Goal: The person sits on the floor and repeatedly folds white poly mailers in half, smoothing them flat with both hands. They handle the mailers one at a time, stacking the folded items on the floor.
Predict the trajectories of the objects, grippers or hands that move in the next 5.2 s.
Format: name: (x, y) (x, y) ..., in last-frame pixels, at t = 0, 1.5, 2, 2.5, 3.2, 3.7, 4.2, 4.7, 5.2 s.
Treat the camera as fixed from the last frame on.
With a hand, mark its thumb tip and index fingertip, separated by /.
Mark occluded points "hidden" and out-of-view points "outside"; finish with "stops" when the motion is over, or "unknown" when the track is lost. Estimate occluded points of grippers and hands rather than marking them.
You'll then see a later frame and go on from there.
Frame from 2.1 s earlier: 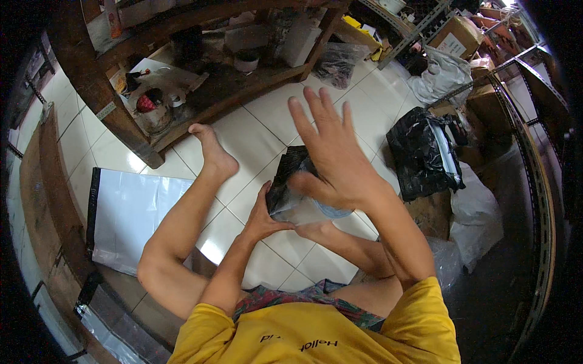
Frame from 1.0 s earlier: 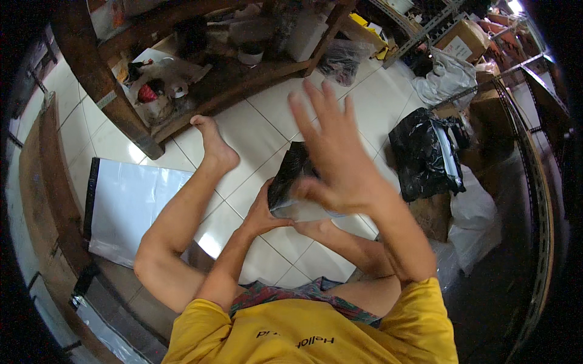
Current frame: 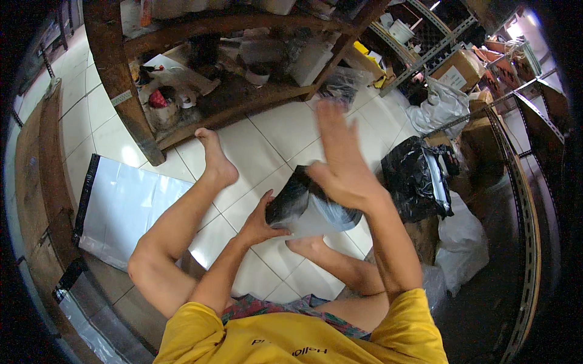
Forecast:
stack of white poly mailers with black flaps: (312, 206) (315, 215) (296, 203) (284, 210) (292, 212) (295, 213) (296, 218) (298, 216) (293, 217)
left hand: (290, 234)/(271, 190) (285, 234)/(289, 222) (274, 200)/(263, 203) (260, 206)/(258, 201) (243, 198)/(242, 194) (246, 199)/(244, 194) (246, 196)/(241, 192) (254, 194)/(245, 183) (239, 194)/(230, 176)
right hand: (295, 176)/(316, 112) (282, 236)/(300, 228) (313, 217)/(319, 214) (284, 226)/(286, 225) (296, 225)/(304, 207) (311, 238)/(316, 236) (333, 240)/(352, 233) (333, 240)/(346, 233) (341, 240)/(345, 241)

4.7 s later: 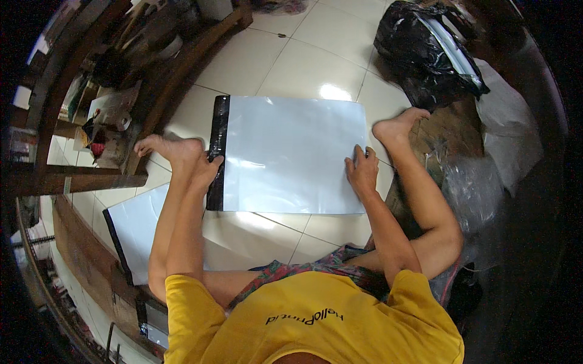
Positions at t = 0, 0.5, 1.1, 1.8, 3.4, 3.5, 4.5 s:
left hand: (223, 162)/(211, 154) (226, 160)/(208, 148) (225, 161)/(204, 146) (302, 186)/(292, 163) (346, 187)/(339, 164) (339, 190)/(330, 166) (340, 136)/(330, 117)
right hand: (347, 160)/(359, 146) (357, 157)/(363, 156) (326, 190)/(343, 166) (332, 193)/(339, 169) (332, 198)/(341, 173) (333, 198)/(342, 173) (329, 139)/(339, 113)

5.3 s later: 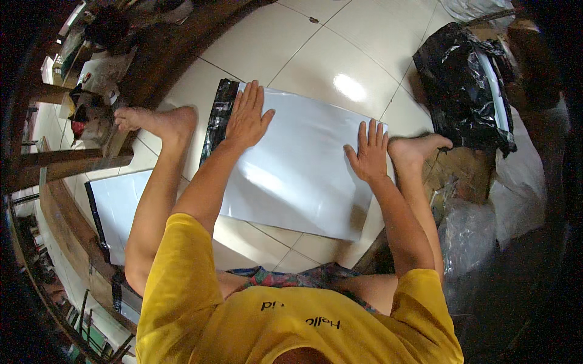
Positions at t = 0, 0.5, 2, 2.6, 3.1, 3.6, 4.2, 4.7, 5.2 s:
stack of white poly mailers with black flaps: (296, 162) (291, 159) (295, 155) (293, 151) (295, 149) stops
left hand: (272, 112)/(262, 87) (284, 221)/(287, 210) (260, 204)/(263, 197) (222, 197)/(226, 188) (208, 192)/(215, 185) (217, 183)/(216, 172) (217, 165)/(204, 150) (223, 187)/(226, 165) (223, 157)/(208, 141)
right hand: (348, 147)/(366, 124) (301, 227)/(302, 219) (337, 222)/(339, 211) (353, 217)/(349, 210) (355, 212)/(356, 205) (361, 203)/(364, 200) (354, 203)/(354, 183) (355, 196)/(353, 179) (369, 170)/(383, 163)

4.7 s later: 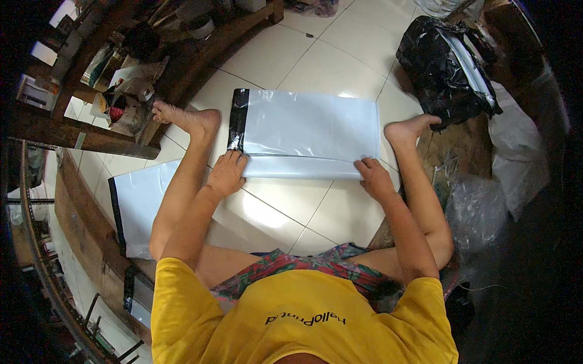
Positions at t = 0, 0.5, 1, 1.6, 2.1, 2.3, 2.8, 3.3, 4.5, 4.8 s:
stack of white poly mailers with black flaps: (305, 136) (306, 139) (307, 138) (306, 138) (302, 177) (286, 153) (324, 130) (351, 134) (370, 126) (358, 121)
left hand: (242, 177)/(245, 157) (242, 150)/(229, 138) (262, 159)/(262, 146) (291, 154)/(292, 134) (295, 153)/(292, 154) (301, 156)/(279, 148) (314, 177)/(284, 135) (316, 175)/(296, 147) (319, 168)/(301, 138) (328, 167)/(299, 133)
right hand: (361, 179)/(357, 164) (371, 155)/(383, 147) (365, 170)/(363, 147) (326, 160)/(323, 132) (310, 172)/(308, 185) (297, 205)/(309, 164) (296, 199)/(299, 145) (295, 170)/(292, 155) (301, 171)/(306, 144) (332, 181)/(352, 128)

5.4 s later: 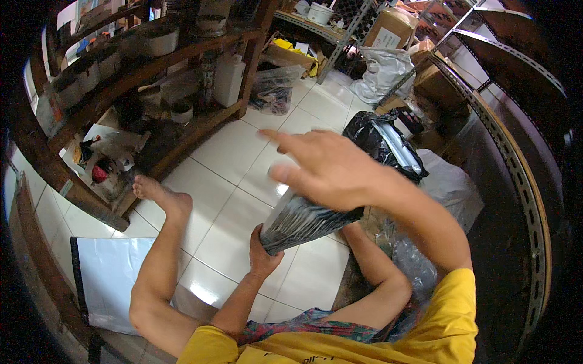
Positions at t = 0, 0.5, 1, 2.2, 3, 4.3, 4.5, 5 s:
stack of white poly mailers with black flaps: (302, 218) (315, 212) (314, 211) (310, 219) (319, 203) stops
right hand: (281, 158)/(281, 105) (291, 153)/(287, 112) (296, 142)/(290, 95) (298, 158)/(289, 110) (332, 129)/(325, 81) (319, 129)/(312, 78) (385, 108)/(366, 79) (355, 166)/(354, 150)

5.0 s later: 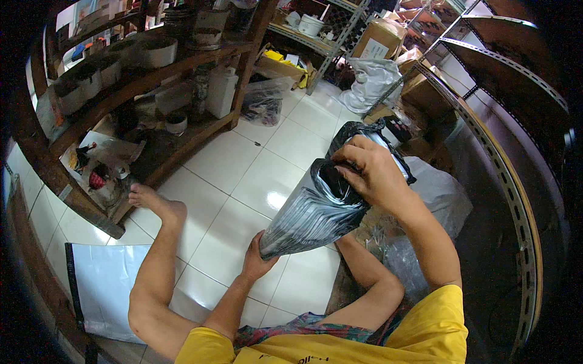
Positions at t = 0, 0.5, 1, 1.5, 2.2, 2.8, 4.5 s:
right hand: (341, 173)/(340, 159) (340, 177)/(335, 161) (337, 179)/(333, 169) (346, 186)/(343, 166) (349, 192)/(349, 171) (339, 183)/(331, 164) (357, 132)/(352, 112)

